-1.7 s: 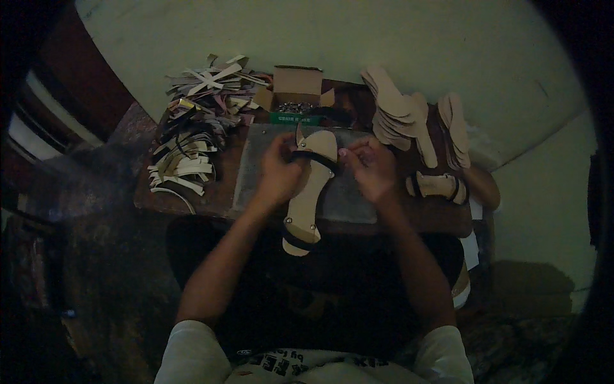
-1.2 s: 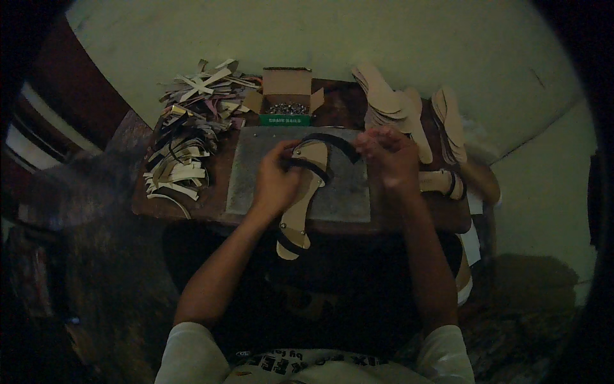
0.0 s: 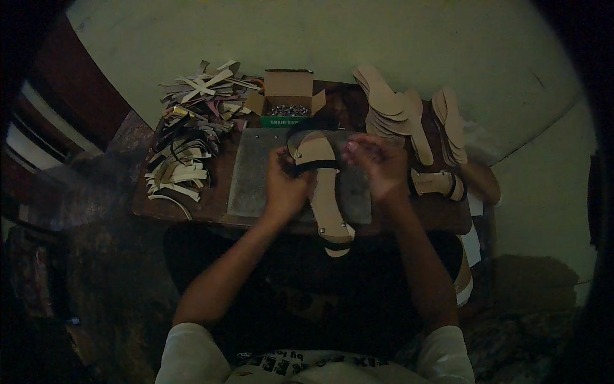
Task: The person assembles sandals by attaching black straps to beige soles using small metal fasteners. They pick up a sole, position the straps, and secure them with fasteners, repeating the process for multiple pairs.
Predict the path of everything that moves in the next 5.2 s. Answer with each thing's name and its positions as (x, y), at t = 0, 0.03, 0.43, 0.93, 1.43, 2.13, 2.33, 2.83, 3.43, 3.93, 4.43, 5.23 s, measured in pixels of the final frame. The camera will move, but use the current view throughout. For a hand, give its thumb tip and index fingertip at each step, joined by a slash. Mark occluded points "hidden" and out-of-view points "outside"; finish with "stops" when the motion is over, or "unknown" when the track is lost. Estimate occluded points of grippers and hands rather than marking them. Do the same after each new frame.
beige sandal with black straps: (322, 189) (323, 189) (328, 189) (330, 188) (331, 194) (322, 196) (320, 199) (328, 204) (330, 199) (337, 201) (336, 196) (339, 188)
left hand: (313, 169)/(294, 149) (314, 171)/(294, 150) (322, 177)/(293, 154) (338, 174)/(305, 140) (326, 161)/(321, 149) (312, 150)/(319, 151) (314, 153)/(320, 154) (315, 175)/(309, 161) (319, 166)/(310, 162) (320, 165)/(309, 166) (322, 165)/(305, 165) (323, 160)/(310, 157)
right hand: (351, 146)/(347, 140) (352, 145)/(349, 138) (353, 140)/(348, 138) (355, 140)/(352, 148) (346, 150)/(345, 149) (338, 163)/(337, 144) (335, 168)/(332, 148) (334, 169)/(327, 157) (340, 165)/(335, 151) (340, 165)/(336, 153) (344, 166)/(338, 154) (354, 158)/(349, 146)

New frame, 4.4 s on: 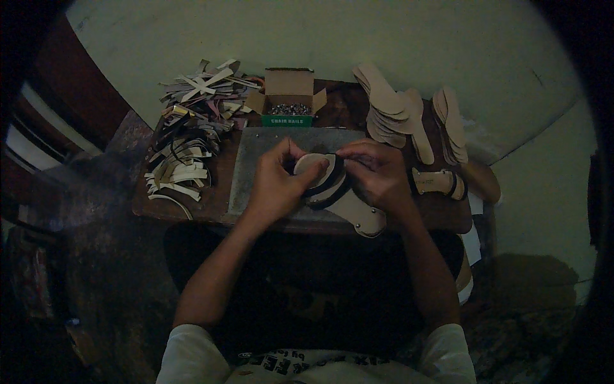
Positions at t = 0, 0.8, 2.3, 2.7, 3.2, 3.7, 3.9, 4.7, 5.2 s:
beige sandal with black straps: (339, 196) (342, 188) (343, 202) (344, 203) (343, 196) (346, 198) (345, 201) (336, 195) (339, 210)
left hand: (324, 165)/(308, 164) (326, 159)/(313, 157) (323, 167)/(313, 163) (323, 168)/(313, 162) (322, 163)/(311, 160) (331, 171)/(319, 163) (334, 172)/(322, 166) (312, 160)/(308, 160) (313, 165)/(317, 162)
right hand: (347, 165)/(341, 153) (357, 157)/(352, 145) (349, 165)/(343, 158) (349, 165)/(347, 159) (347, 156)/(349, 148) (343, 158)/(344, 152) (342, 160)/(341, 153) (345, 155)/(343, 148) (342, 164)/(337, 151)

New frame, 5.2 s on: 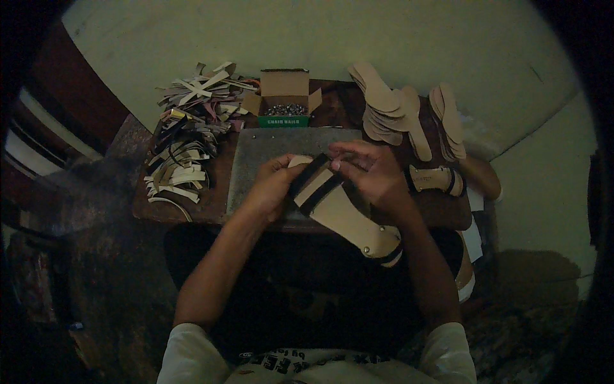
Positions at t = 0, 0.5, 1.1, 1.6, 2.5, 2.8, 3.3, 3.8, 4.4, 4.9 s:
beige sandal with black straps: (336, 208) (339, 208) (327, 206) (320, 215) (332, 231) (326, 232) (326, 202) (330, 200) (336, 201) (340, 202)
left hand: (309, 164)/(313, 162) (313, 166)/(317, 163) (312, 166)/(313, 162) (315, 170)/(317, 167) (314, 174)/(326, 175) (315, 173)/(324, 174) (315, 161)/(312, 160) (322, 164)/(316, 162) (318, 175)/(320, 160) (309, 171)/(318, 160)
right hand: (338, 163)/(333, 150) (337, 166)/(333, 154) (333, 171)/(328, 162) (332, 184)/(324, 166) (338, 186)/(329, 171) (338, 184)/(330, 170) (339, 171)/(332, 159) (340, 174)/(333, 161) (338, 171)/(333, 160) (338, 167)/(337, 162)

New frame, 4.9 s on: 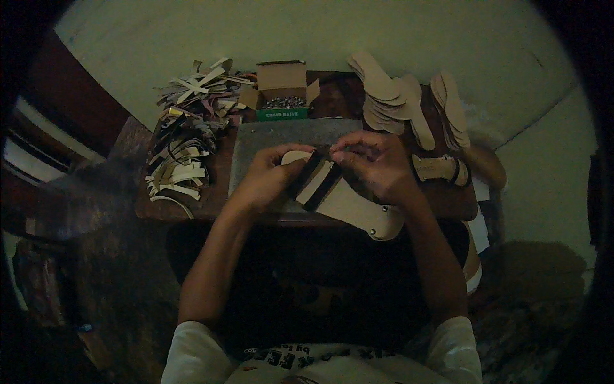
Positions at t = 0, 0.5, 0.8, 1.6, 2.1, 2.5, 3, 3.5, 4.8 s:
beige sandal with black straps: (340, 194) (334, 188) (333, 182) (338, 186) (339, 190) (320, 218) (318, 218) (316, 228) (349, 160)
left hand: (307, 163)/(315, 152) (310, 159)/(312, 148) (310, 156)/(311, 142) (315, 161)/(316, 146) (316, 163)/(316, 148) (323, 184)/(326, 170) (323, 185)/(331, 168) (327, 193)/(335, 177) (300, 150)/(294, 143)
right hand: (335, 159)/(334, 153) (333, 174)/(330, 165) (332, 168)/(330, 160) (335, 170)/(335, 161) (343, 156)/(340, 149) (337, 184)/(334, 180) (339, 193)/(337, 188) (341, 200)/(338, 195) (360, 136)/(362, 132)

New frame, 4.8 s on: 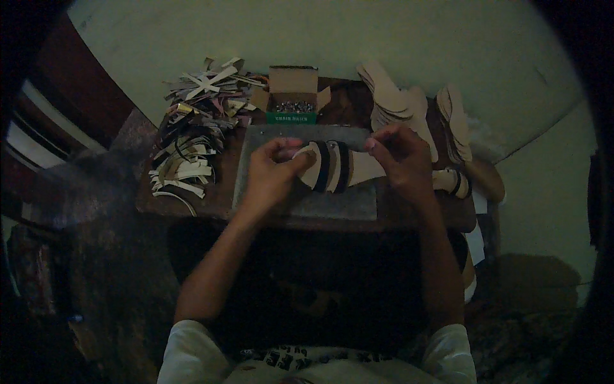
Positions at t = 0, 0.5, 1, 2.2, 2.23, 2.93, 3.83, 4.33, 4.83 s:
beige sandal with black straps: (357, 168) (345, 125) (336, 114) (351, 168) (352, 169) (351, 186) (349, 181) (349, 184) (344, 181)
left hand: (310, 155)/(304, 148) (303, 154)/(301, 149) (314, 158)/(312, 153) (318, 157)/(316, 150) (319, 158)/(317, 150) (327, 165)/(325, 156) (331, 168)/(329, 152) stops
right hand: (370, 145)/(371, 142) (317, 184)/(315, 176) (332, 166)/(329, 157) (357, 155)/(354, 146) (358, 155)/(355, 146) (348, 174)/(349, 165) (353, 164)/(351, 157) (348, 165)/(347, 158) (349, 161)/(345, 148)

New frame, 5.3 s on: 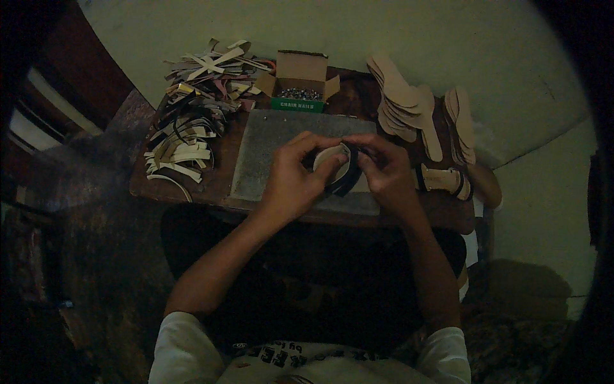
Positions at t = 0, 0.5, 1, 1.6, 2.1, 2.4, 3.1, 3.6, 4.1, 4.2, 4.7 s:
beige sandal with black straps: (352, 176) (351, 177) (350, 173) (350, 169) (360, 169) (356, 154) (354, 153) (353, 154) (346, 176) (347, 178) (356, 168)
left hand: (342, 159)/(338, 146) (339, 159)/(338, 149) (330, 150)/(331, 137) (322, 142)/(323, 130) (326, 152)/(330, 130) (327, 158)/(334, 141) (326, 156)/(336, 147) (326, 148)/(326, 129) (329, 149)/(319, 130) (333, 152)/(321, 134) (331, 153)/(323, 141)
right hand: (358, 157)/(348, 141) (356, 157)/(349, 145) (354, 151)/(350, 133) (354, 157)/(354, 131) (377, 149)/(369, 134) (376, 149)/(366, 135) (368, 152)/(360, 133) (356, 159)/(357, 128) (359, 157)/(353, 136) (362, 155)/(353, 136) (370, 150)/(359, 128)

